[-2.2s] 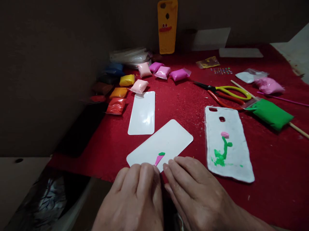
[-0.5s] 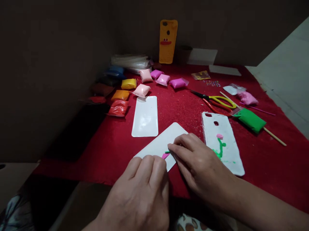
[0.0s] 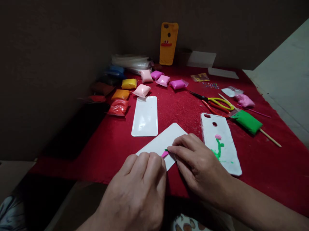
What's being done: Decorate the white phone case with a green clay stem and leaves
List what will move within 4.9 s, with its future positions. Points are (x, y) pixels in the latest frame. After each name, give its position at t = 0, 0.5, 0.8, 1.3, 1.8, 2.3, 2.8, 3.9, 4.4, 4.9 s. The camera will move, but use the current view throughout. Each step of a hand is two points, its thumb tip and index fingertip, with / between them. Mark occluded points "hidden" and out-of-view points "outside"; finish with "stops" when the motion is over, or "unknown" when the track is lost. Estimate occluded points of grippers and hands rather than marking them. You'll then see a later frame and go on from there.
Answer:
pink plastic sculpting tool: (164, 155) (162, 157) (161, 158) (159, 159) (159, 160) (161, 158) (163, 140) (156, 141) (156, 141) hidden
small green clay leaf: (167, 150) (165, 152) (165, 152) (166, 153) (167, 153) (168, 149) (179, 134) (217, 140) (223, 140) (219, 145)
white rounded plastic sheet: (162, 146) (162, 146) (162, 146) (162, 146) (162, 146) (162, 146) (165, 147) (173, 141) stops
left hand: (157, 175)/(162, 173) (151, 177)/(161, 164) (151, 183)/(161, 164) (149, 185)/(161, 164) (144, 192)/(158, 169) (148, 186)/(161, 166) (152, 166)/(164, 146) (222, 143)/(215, 148) (226, 141)/(218, 145) (223, 144)/(220, 148)
right hand: (178, 155)/(172, 161) (174, 151)/(165, 152) (167, 151)/(167, 157) (166, 151)/(167, 155) (170, 149)/(171, 155) (171, 148)/(172, 152) (179, 133)/(180, 134) (231, 140)/(221, 143) (242, 140)/(225, 141) (249, 131)/(245, 132)

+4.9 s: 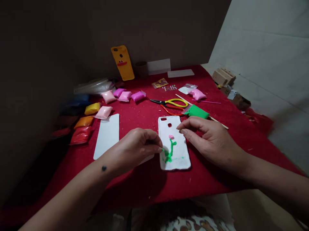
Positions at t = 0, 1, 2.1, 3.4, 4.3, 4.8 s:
pink plastic sculpting tool: hidden hidden (130, 150) (160, 147) stops
left hand: (164, 148)/(164, 152) (166, 142)/(163, 150) (129, 150)/(127, 152) (152, 147)/(148, 154) (151, 147)/(147, 154) (152, 146)/(149, 155)
right hand: (183, 130)/(178, 132) (184, 139)/(177, 140) (182, 145)/(173, 145) (180, 147)/(170, 129) stops

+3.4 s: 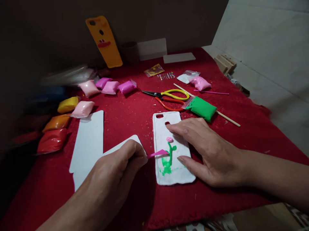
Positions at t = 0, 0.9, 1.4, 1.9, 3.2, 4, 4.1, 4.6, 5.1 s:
pink plastic sculpting tool: (155, 154) (155, 152) (157, 154) (147, 150) (114, 125) (101, 124) (107, 134) (125, 161) (144, 188)
left hand: (144, 156)/(139, 165) (143, 155)/(138, 165) (144, 155)/(141, 168) (143, 155)/(135, 164) (116, 137)/(118, 140) (122, 138)/(125, 147) unknown
right hand: (182, 154)/(167, 132) (183, 154)/(169, 133) (183, 154)/(169, 132) (182, 153)/(169, 130) (202, 126)/(198, 133) (202, 125)/(192, 124) (198, 124)/(190, 125) (195, 124)/(189, 125) (194, 137)/(188, 135)

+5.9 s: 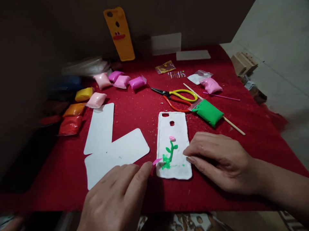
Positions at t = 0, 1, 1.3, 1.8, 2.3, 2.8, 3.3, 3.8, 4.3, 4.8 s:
pink plastic sculpting tool: (156, 162) (166, 158) (165, 158) (165, 160) (164, 165) (164, 166) (166, 167) stops
left hand: (146, 186)/(152, 166) (157, 185)/(164, 164) (156, 185)/(164, 165) (155, 187)/(163, 165) (143, 197)/(163, 177) (151, 193)/(161, 174) (158, 197)/(163, 175) (155, 192)/(165, 173) (157, 192)/(166, 175) (158, 198)/(164, 178)
right hand: (191, 156)/(186, 161) (192, 166)/(185, 165) (192, 179)/(188, 170) (187, 176)/(180, 169) (186, 177)/(176, 166) stops

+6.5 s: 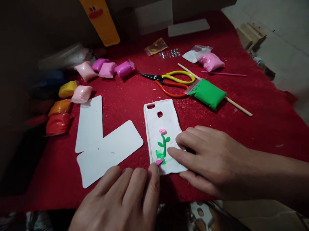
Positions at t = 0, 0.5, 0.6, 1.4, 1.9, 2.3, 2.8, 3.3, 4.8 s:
pink plastic sculpting tool: (159, 162) (158, 164) (158, 162) (157, 160) (158, 160) (156, 159) (156, 160) (155, 158) (139, 166)
left hand: (146, 193)/(157, 171) (145, 195)/(157, 169) (143, 197)/(156, 168) (135, 182)/(151, 162) (136, 179)/(153, 162) (137, 176)/(149, 166) (136, 174)/(148, 168) (138, 174)/(146, 169) (137, 178)/(140, 173)
right hand: (182, 168)/(172, 157) (182, 168)/(171, 156) (182, 168)/(171, 156) (182, 168)/(171, 156) (182, 167)/(171, 157) (183, 167)/(172, 157) (182, 167)/(172, 157) (183, 168)/(172, 157) (161, 165)/(162, 165)

